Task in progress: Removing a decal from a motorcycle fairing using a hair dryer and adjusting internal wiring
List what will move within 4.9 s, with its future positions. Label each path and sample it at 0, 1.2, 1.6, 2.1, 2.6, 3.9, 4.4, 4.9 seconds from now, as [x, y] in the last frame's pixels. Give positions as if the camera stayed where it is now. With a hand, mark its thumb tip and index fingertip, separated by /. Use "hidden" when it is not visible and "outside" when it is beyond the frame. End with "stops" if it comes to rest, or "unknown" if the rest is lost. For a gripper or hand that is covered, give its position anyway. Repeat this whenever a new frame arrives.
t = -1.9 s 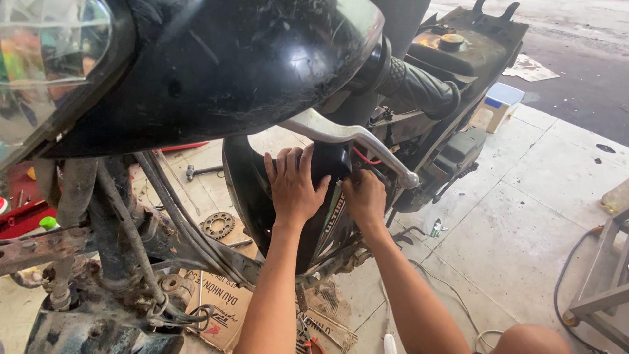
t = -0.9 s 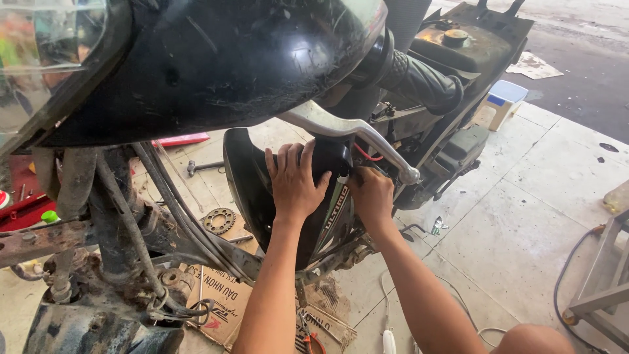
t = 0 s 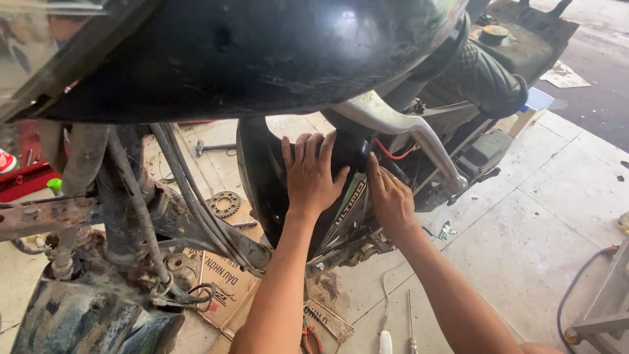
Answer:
white hair dryer: [385, 343] [385, 343] [385, 343] [385, 343] outside [410, 208] [405, 209] [414, 211]
left hand: [348, 169]/[334, 133] [357, 178]/[363, 165] [357, 194]/[359, 177] [363, 184]/[368, 179] [366, 187]/[370, 182] unknown
right hand: [370, 173]/[368, 154] [372, 182]/[378, 168] [374, 172]/[372, 167] [377, 224]/[374, 222] outside [383, 227]/[384, 224] [377, 226]/[378, 220] [388, 228]/[385, 221]

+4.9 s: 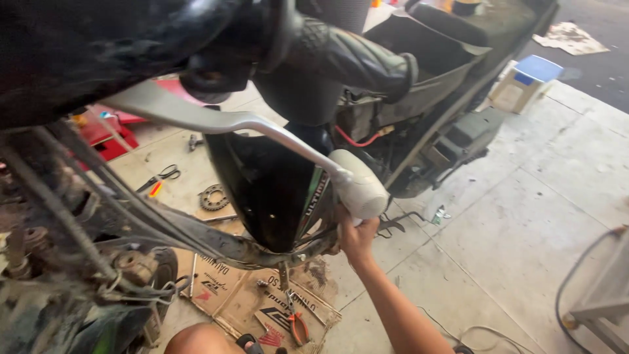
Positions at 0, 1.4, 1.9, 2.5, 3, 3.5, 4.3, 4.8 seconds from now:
white hair dryer: [359, 188] [342, 205] [340, 204] [351, 201] [365, 207] [363, 211] [360, 207] [362, 215]
left hand: [403, 351]/[407, 353] [276, 171]/[264, 135] [277, 173]/[263, 135] [351, 341]/[340, 333] outside outside unknown
right hand: [340, 207]/[338, 201] [338, 210]/[342, 205] [336, 208]/[342, 211] [337, 210]/[341, 213] [348, 210]/[350, 209] [344, 212]/[349, 217] [343, 210]/[348, 211] [340, 214]/[344, 216]

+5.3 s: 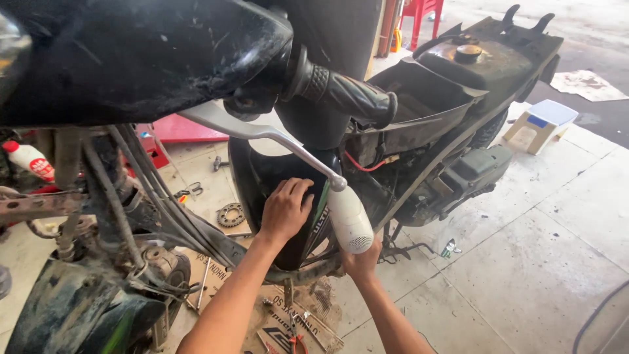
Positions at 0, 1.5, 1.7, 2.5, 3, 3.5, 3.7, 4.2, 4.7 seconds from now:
white hair dryer: [350, 220] [342, 229] [314, 287] [367, 340] stops
left hand: [310, 193]/[311, 181] [308, 177]/[307, 168] [319, 189]/[324, 174] [322, 185]/[324, 185] [303, 173]/[291, 160] [304, 176]/[291, 161] [304, 177]/[291, 161] [303, 177]/[290, 159] [308, 172]/[298, 163]
right hand: [342, 233]/[348, 234] [328, 245]/[339, 231] [323, 292]/[325, 287] [342, 217]/[341, 207] [336, 183]/[339, 178] [339, 185]/[338, 177] [338, 184]/[338, 175] [338, 185]/[337, 177] [341, 195]/[337, 174]

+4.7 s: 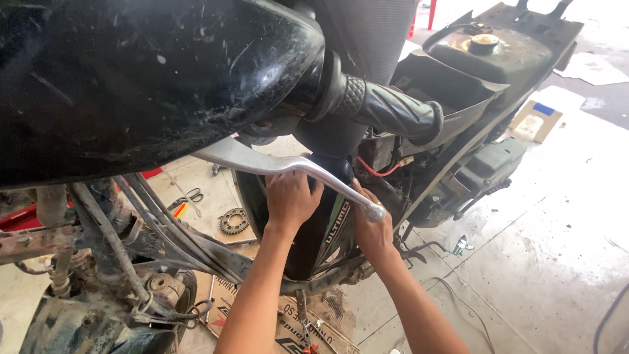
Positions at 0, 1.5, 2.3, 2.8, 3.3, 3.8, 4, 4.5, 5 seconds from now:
left hand: [320, 178]/[307, 169] [330, 174]/[310, 154] [331, 177]/[309, 165] [333, 176]/[311, 167] [332, 176]/[311, 164] [332, 175]/[311, 164] [331, 174]/[310, 164] [332, 176]/[310, 159] [331, 178]/[309, 155]

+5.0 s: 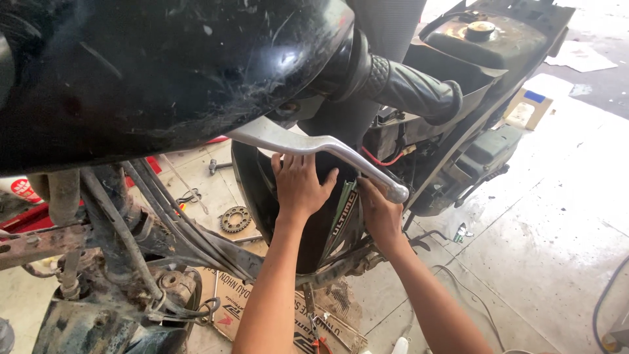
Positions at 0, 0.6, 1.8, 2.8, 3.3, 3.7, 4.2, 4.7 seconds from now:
left hand: [337, 171]/[314, 149] [338, 171]/[315, 161] [347, 189]/[353, 189] [345, 191]/[325, 145] [341, 193]/[324, 148] stops

